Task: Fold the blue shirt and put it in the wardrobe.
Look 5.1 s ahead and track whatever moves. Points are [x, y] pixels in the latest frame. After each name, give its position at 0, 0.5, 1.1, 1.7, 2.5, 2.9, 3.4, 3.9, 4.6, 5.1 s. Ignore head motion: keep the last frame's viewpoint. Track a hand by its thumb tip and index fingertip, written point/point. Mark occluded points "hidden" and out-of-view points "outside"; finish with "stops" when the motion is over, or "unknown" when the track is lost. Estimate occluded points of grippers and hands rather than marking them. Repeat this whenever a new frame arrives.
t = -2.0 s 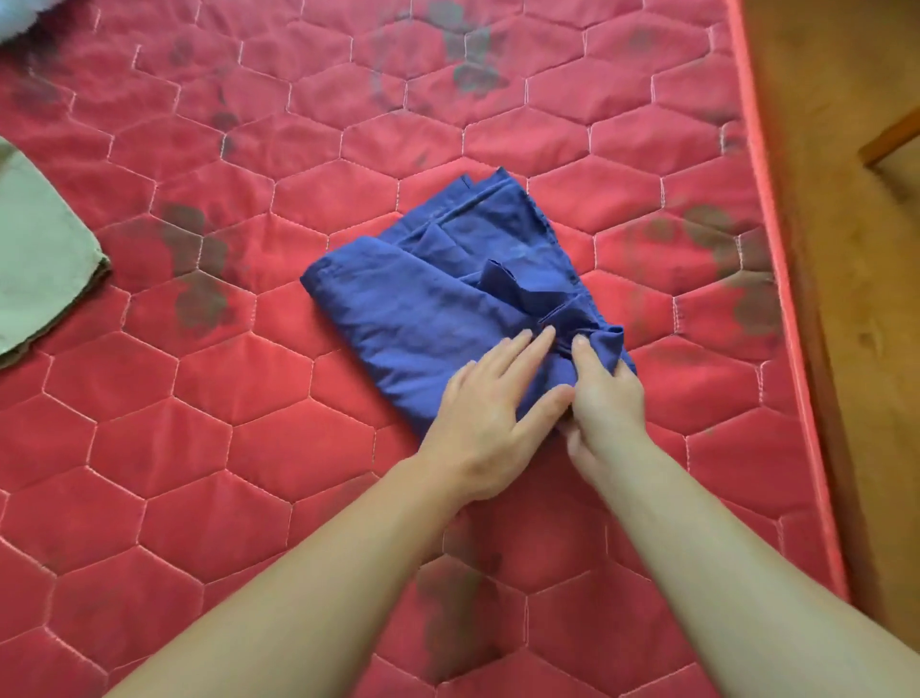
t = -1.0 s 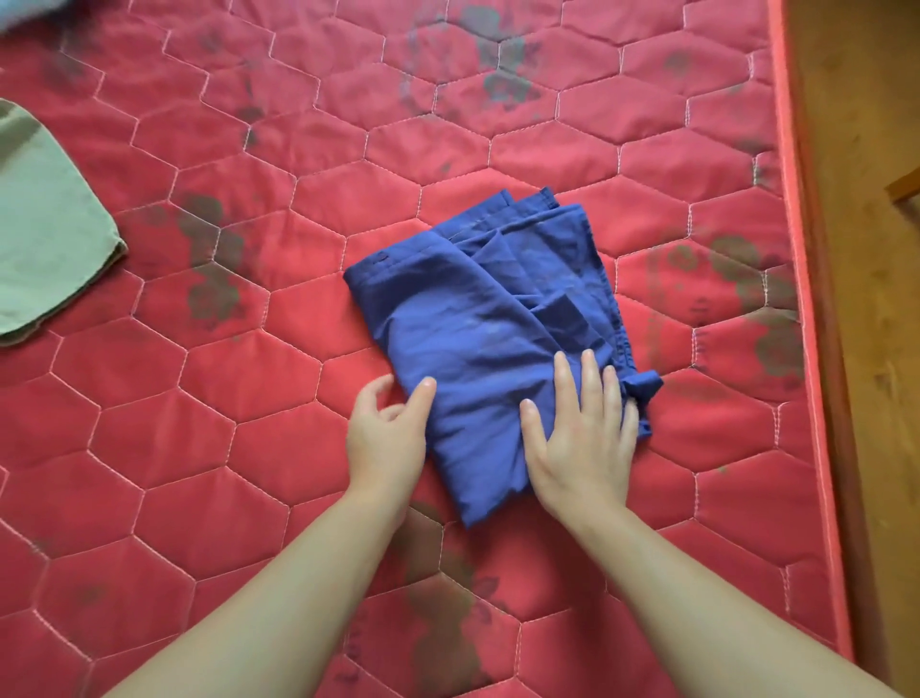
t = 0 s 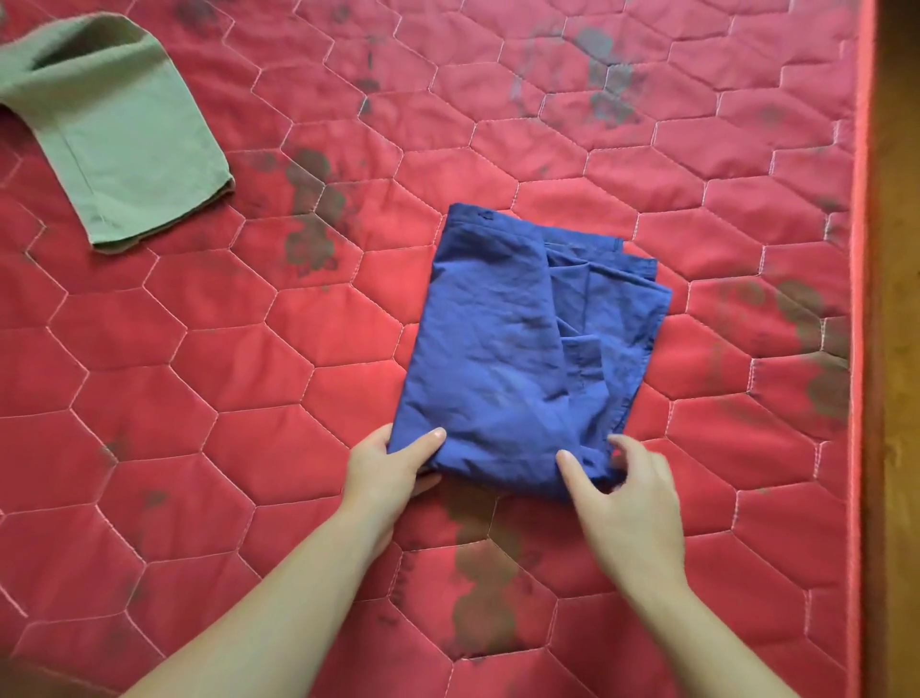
blue shirt: [525, 350] [528, 350] [540, 347] [538, 355] [548, 442] [533, 431] [531, 421] [527, 419] [520, 395] [527, 440]
left hand: [440, 433]/[437, 429] [442, 433]/[439, 429] [452, 437]/[432, 418] [411, 475]/[456, 416] [464, 402]/[461, 428] [454, 382]/[442, 413] [445, 383]/[427, 333] [506, 429]/[497, 362] [415, 382]/[391, 368] [437, 416]/[445, 403]
right hand: [561, 455]/[600, 438] [552, 441]/[548, 431] [509, 414]/[520, 364] [572, 514]/[548, 431] [605, 486]/[588, 446] [602, 401]/[589, 413] [647, 363]/[657, 352] [538, 451]/[552, 388] [514, 444]/[500, 399] [494, 525]/[473, 460]

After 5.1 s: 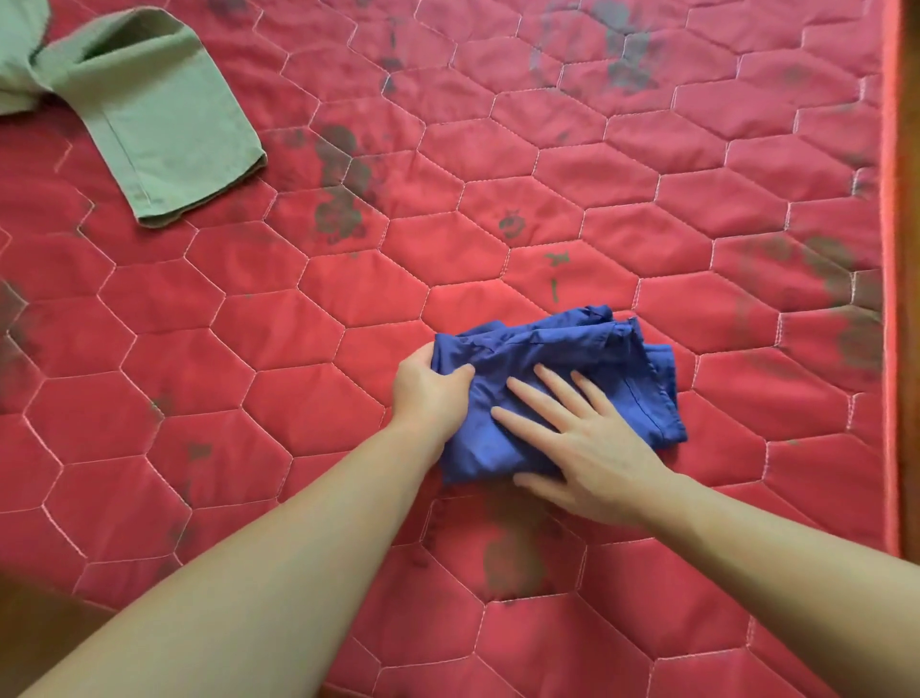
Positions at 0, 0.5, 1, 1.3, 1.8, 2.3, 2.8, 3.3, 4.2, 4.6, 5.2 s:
left hand: [465, 370]/[472, 357] [491, 317]/[519, 280] unknown
right hand: [522, 474]/[500, 414] [510, 361]/[520, 336] unknown

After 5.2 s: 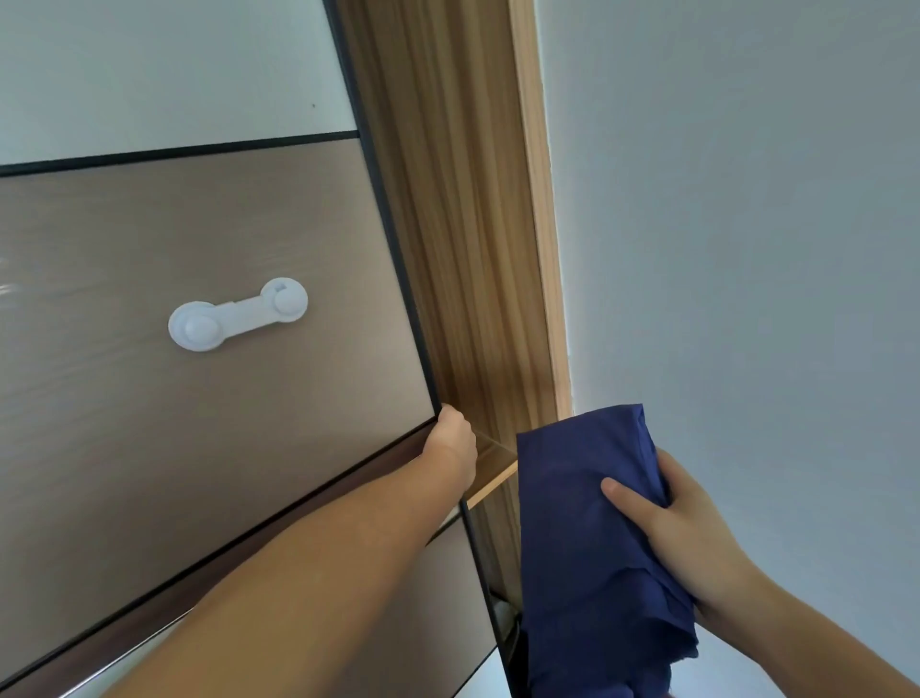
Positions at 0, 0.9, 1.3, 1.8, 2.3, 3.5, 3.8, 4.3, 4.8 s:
blue shirt: [597, 554] outside outside outside outside outside [89, 680] [101, 642] [30, 622]
sliding wardrobe door with white latch: [216, 374] outside outside hidden hidden hidden hidden hidden hidden
plain panelled sliding wardrobe door: hidden [119, 461] outside outside outside outside outside outside hidden
left hand: [472, 457]/[463, 429] [266, 607]/[260, 576] [225, 619]/[221, 590] [135, 655]/[136, 647] outside [79, 667]/[103, 653] [116, 644]/[85, 627] [142, 628]/[134, 609] [38, 628]/[25, 615]
right hand: [604, 479]/[610, 450] [406, 556]/[417, 515] [321, 593]/[336, 544] [317, 597]/[333, 553] [127, 677]/[155, 618] [111, 623]/[149, 580] [167, 614]/[197, 562] [136, 619]/[145, 591] [50, 621]/[56, 590]

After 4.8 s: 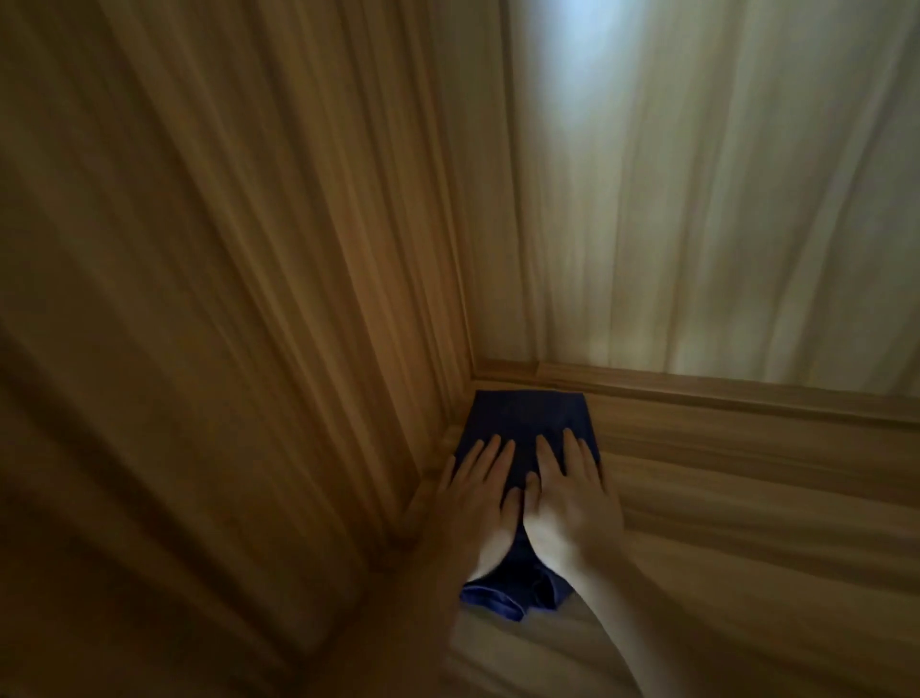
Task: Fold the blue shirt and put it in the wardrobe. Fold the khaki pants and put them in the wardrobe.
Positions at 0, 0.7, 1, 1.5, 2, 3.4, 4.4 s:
blue shirt: [525, 489] [507, 437] [506, 464] hidden hidden hidden hidden
left hand: [520, 478]/[509, 432] [609, 430]/[606, 399] outside unknown
right hand: [528, 469]/[541, 427] [766, 464]/[776, 405] outside unknown

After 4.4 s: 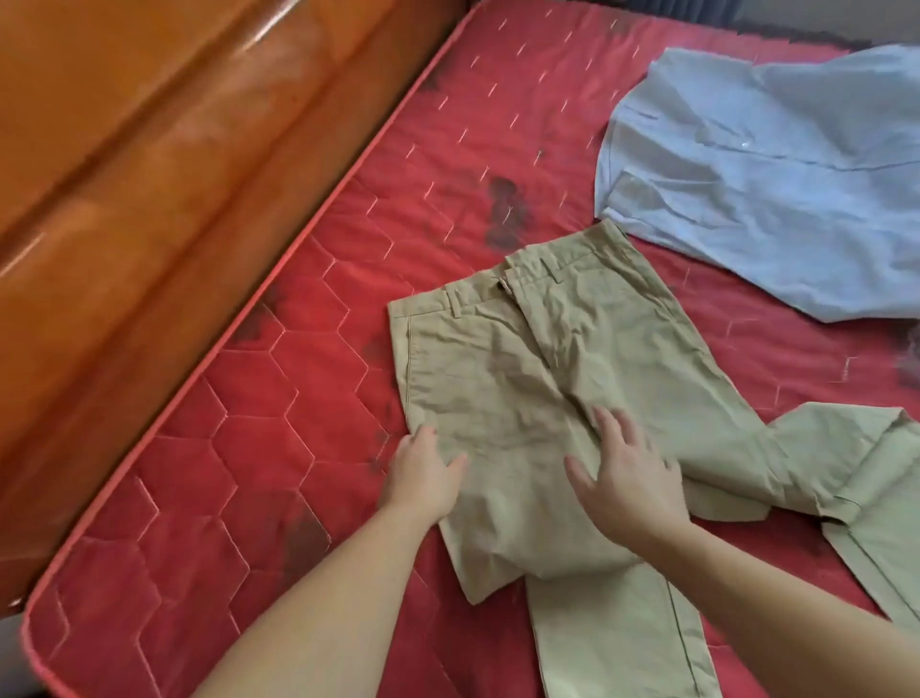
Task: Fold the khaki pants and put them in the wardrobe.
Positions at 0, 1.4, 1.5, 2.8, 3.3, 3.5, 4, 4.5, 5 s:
khaki pants: [604, 439] [584, 529] [582, 528] [588, 531] outside hidden hidden hidden hidden
left hand: [464, 450]/[435, 422] [462, 427]/[434, 376] [482, 428]/[474, 369] [467, 407]/[450, 413] outside/[891, 129] unknown
right hand: [568, 446]/[598, 397] [578, 439]/[579, 382] [565, 436]/[555, 362] [638, 384]/[655, 379] outside unknown

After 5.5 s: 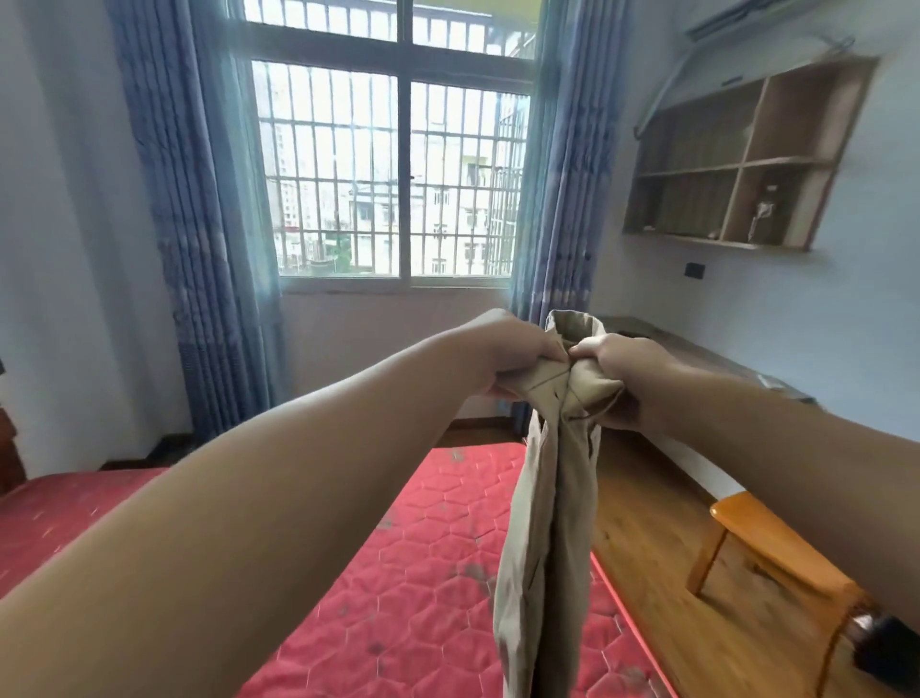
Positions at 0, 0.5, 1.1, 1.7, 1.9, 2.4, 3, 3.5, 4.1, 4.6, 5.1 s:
khaki pants: [549, 518] [558, 447] [564, 444] [536, 426] [557, 417] [565, 426] [523, 575] [512, 317] [512, 531] outside outside
left hand: [568, 360]/[551, 358] [556, 318]/[549, 337] [549, 312]/[559, 319] [493, 265]/[504, 268] [500, 317]/[492, 312] [512, 322]/[493, 320] [482, 523]/[479, 520] [451, 236]/[454, 233] [467, 575]/[468, 587] outside outside
right hand: [562, 352]/[567, 364] [554, 302]/[558, 315] [558, 296]/[563, 322] [594, 335]/[593, 327] [586, 291]/[593, 288] [599, 318]/[574, 316] [561, 538]/[567, 553] [540, 247]/[540, 240] [564, 557]/[554, 547] outside outside

